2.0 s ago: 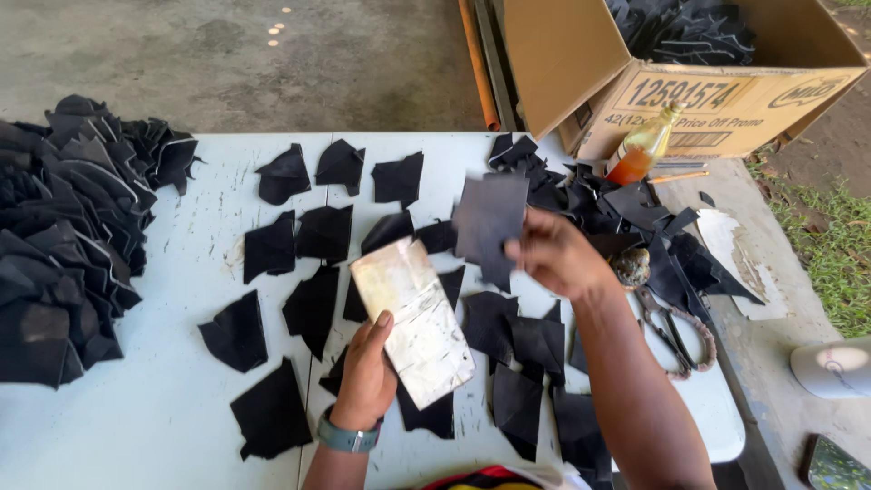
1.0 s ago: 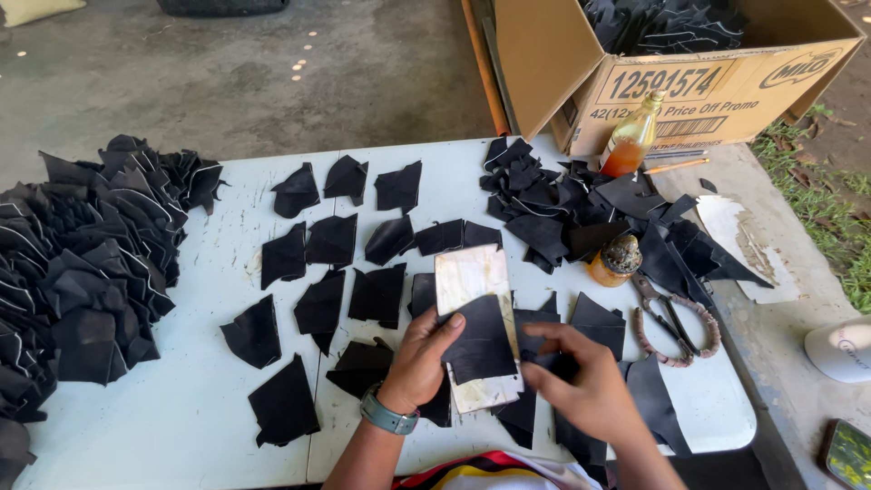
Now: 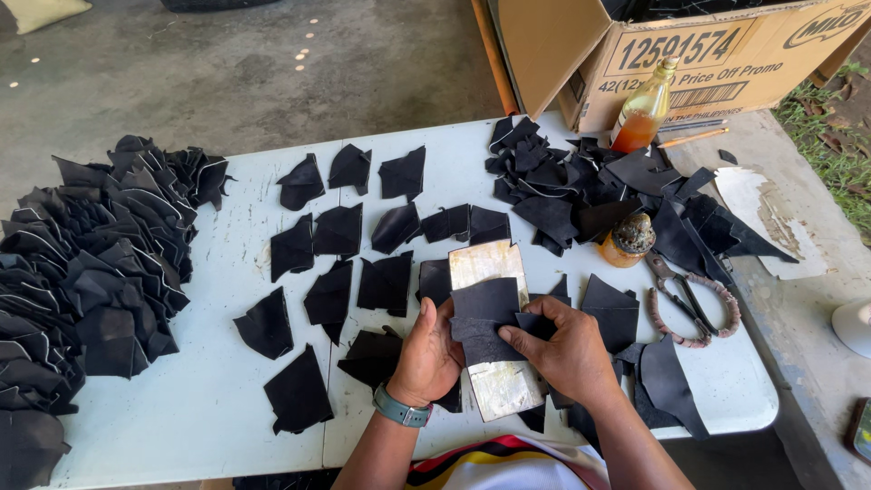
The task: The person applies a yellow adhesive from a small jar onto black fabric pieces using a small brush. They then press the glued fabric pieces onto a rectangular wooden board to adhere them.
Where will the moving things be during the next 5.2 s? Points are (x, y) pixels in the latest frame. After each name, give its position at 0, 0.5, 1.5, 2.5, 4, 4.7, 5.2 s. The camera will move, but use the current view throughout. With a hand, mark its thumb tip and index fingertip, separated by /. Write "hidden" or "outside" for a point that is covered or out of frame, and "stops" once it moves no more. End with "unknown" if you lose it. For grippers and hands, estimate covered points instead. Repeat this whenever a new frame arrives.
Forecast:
rectangular glue-stained board: (495, 329) (496, 330) (472, 323) (464, 310) (456, 301) (462, 305) (461, 307)
squarish black fabric piece: (487, 321) (486, 329) (460, 320) (454, 311) (445, 303) (451, 306) (452, 308)
black fabric piece with curved edge: (536, 331) (533, 339) (536, 320) (517, 299) (522, 291) (508, 296) (507, 298)
left hand: (423, 298)/(480, 292) (463, 317)/(486, 296) (458, 319)/(463, 295) (453, 310)/(458, 290) (446, 301)/(439, 277) (453, 305)/(444, 280) (453, 308)/(446, 281)
right hand: (502, 333)/(522, 323) (500, 343)/(524, 329) (536, 305)/(537, 281) (517, 303)/(520, 289) (531, 312)/(531, 280) (517, 319)/(517, 285) (517, 321)/(516, 288)

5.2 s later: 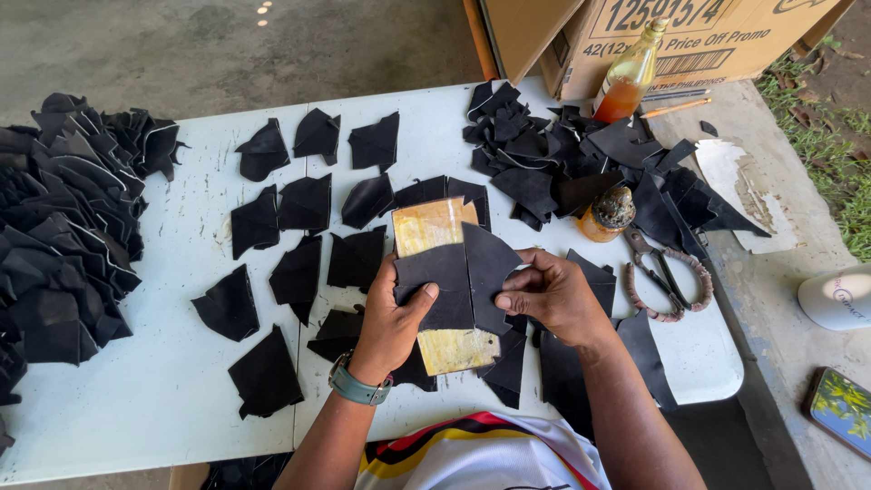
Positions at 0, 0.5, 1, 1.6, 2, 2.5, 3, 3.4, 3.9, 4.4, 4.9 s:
rectangular glue-stained board: (444, 286) (444, 286) (448, 291) (465, 294) (467, 295) (466, 298) (463, 299) (454, 296) (453, 291) stops
squarish black fabric piece: (434, 287) (435, 287) (435, 292) (455, 296) (455, 295) (456, 300) (453, 300) (442, 297) stops
black fabric piece with curved edge: (491, 276) (491, 278) (491, 283) (511, 284) (511, 286) (512, 288) (510, 290) (585, 277) (515, 364) (511, 286) (497, 285)
left hand: (435, 287)/(428, 259) (436, 287)/(427, 257) (437, 289)/(433, 260) (417, 282)/(448, 262) (435, 294)/(445, 262) (437, 300)/(446, 267) (444, 295)/(453, 277) (431, 295)/(438, 271) (430, 291)/(438, 266) (433, 291)/(432, 265) (431, 295)/(401, 244)
right hand: (502, 300)/(501, 266) (502, 300)/(504, 268) (499, 308)/(500, 267) (493, 299)/(501, 259) (496, 301)/(505, 275) (501, 303)/(509, 262) (505, 300)/(509, 265) (589, 283)/(587, 250) (522, 373)/(485, 322) (521, 294)/(523, 253) (507, 295)/(506, 266)

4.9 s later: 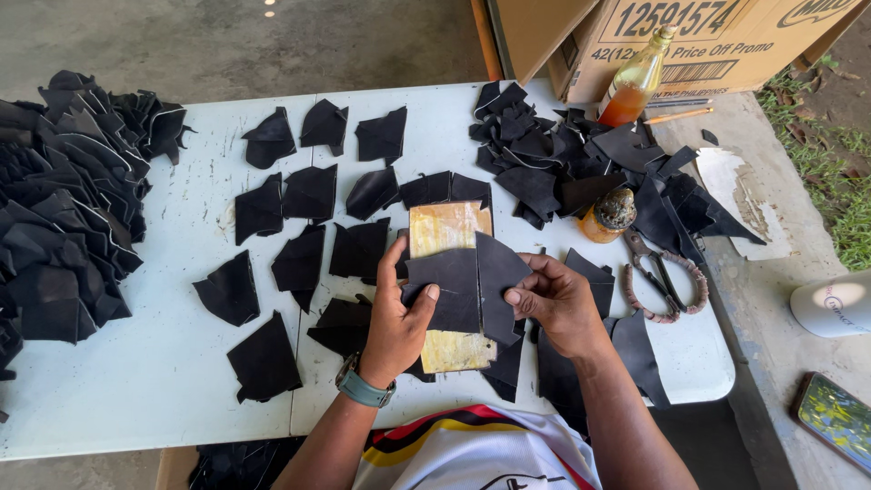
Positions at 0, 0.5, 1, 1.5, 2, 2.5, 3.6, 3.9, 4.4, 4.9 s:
rectangular glue-stained board: (452, 286) (454, 287) (451, 287) (451, 291) (467, 282) (471, 289) (477, 283) stops
squarish black fabric piece: (442, 290) (444, 291) (441, 291) (442, 293) (461, 280) (466, 283) (529, 280) (526, 279) (508, 270) (506, 274)
black fabric piece with curved edge: (501, 283) (501, 283) (500, 283) (498, 287) (513, 278) (511, 283) (586, 294) (584, 291) (571, 282) (573, 281)
left hand: (436, 290)/(407, 238) (436, 290)/(411, 241) (435, 290)/(410, 243) (434, 292)/(413, 246) (454, 274)/(440, 247) (456, 276)/(447, 257) (551, 303)/(546, 268) (552, 299)/(545, 269) (538, 298)/(529, 263) (533, 302)/(523, 265)
right hand: (510, 293)/(510, 265) (509, 293)/(509, 263) (509, 294)/(510, 263) (506, 297)/(508, 266) (504, 285)/(519, 259) (503, 282)/(509, 272) (576, 313)/(568, 265) (570, 307)/(570, 261) (545, 312)/(550, 269) (545, 309)/(549, 267)

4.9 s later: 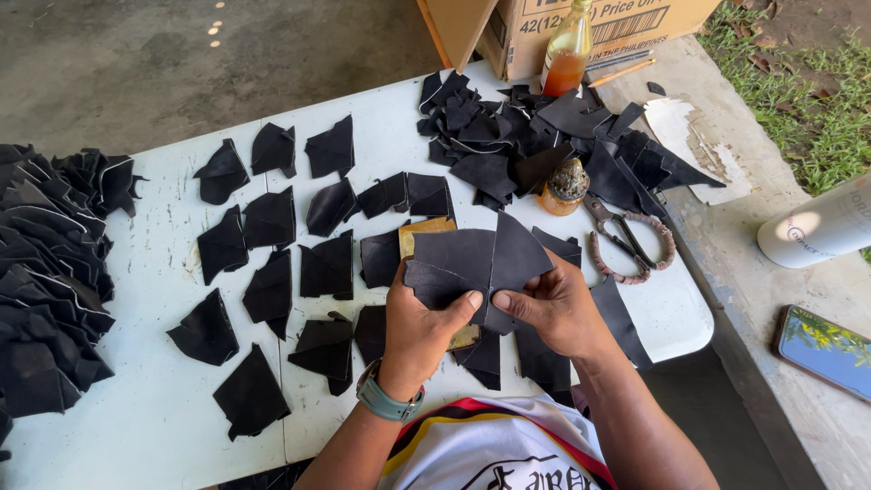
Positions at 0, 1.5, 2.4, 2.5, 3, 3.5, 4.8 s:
squarish black fabric piece: (450, 271) (445, 272) (446, 273) (449, 277) (450, 292) stops
black fabric piece with curved edge: (516, 267) (507, 275) (505, 268) (497, 265) (497, 291) (489, 293) (488, 291)
left hand: (477, 294)/(462, 260) (466, 312)/(461, 267) (469, 303)/(457, 286) (472, 308)/(460, 296) (461, 299)/(463, 278) (458, 279)/(463, 274) (459, 275)/(463, 275)
right hand: (497, 298)/(495, 255) (495, 307)/(500, 302) (483, 302)/(482, 292) (483, 300)/(487, 304) (487, 302)/(488, 282) (489, 278)/(484, 272) (483, 274)/(483, 266)

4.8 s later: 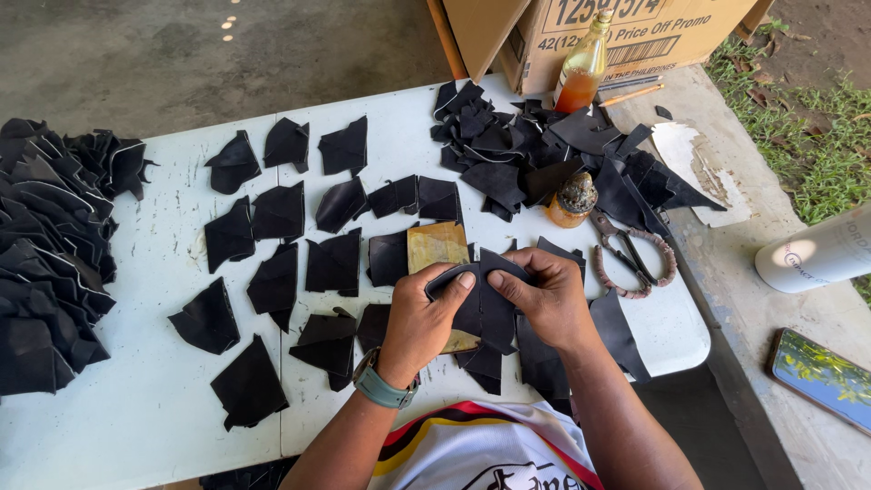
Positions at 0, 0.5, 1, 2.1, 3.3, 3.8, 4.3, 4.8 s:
left hand: (472, 277)/(474, 277) (481, 273)/(480, 260) (474, 276)/(473, 264) (437, 307)/(429, 272) (436, 313)/(426, 272) (437, 307)/(427, 268) stops
right hand: (494, 278)/(494, 270) (498, 274)/(493, 270) (493, 276)/(490, 265) (448, 364)/(446, 319) (455, 358)/(452, 309) (446, 328)/(443, 287) (451, 318)/(447, 282) (446, 311)/(446, 276)

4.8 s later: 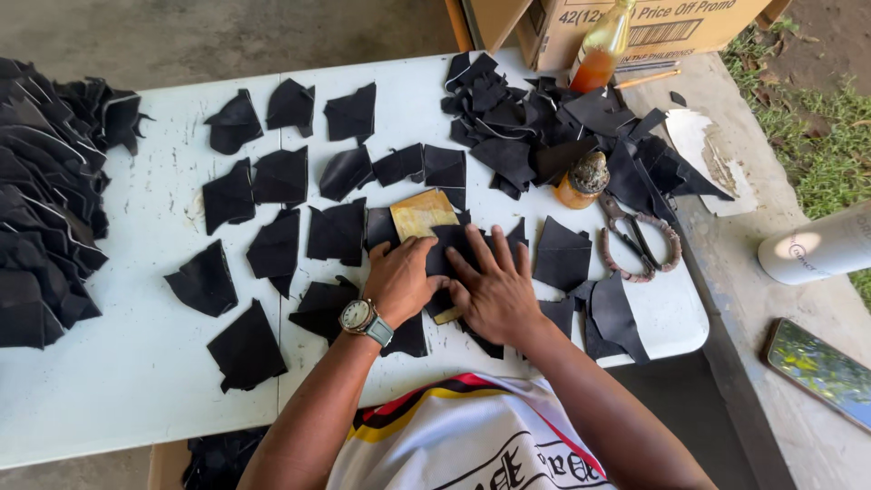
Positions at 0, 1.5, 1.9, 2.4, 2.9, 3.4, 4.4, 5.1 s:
squarish black fabric piece: (450, 260) (450, 260) (450, 260) (450, 260) (450, 260) (456, 267) (480, 277) (472, 252)
black fabric piece with curved edge: (493, 268) (493, 268) (493, 268) (493, 268) (493, 268) (493, 268) (517, 274) (522, 257)
left hand: (443, 279)/(434, 240) (442, 280)/(430, 242) (445, 288)/(433, 246) (449, 288)/(434, 247) (447, 283)/(432, 241) (446, 281)/(432, 242) (494, 254)/(488, 249) (486, 265)/(487, 247)
right hand: (453, 285)/(453, 250) (451, 281)/(447, 246) (461, 299)/(453, 259) (485, 332)/(477, 289) (477, 322)/(473, 294) (495, 336)/(513, 330) (501, 255)/(514, 271) (513, 263)/(509, 240)

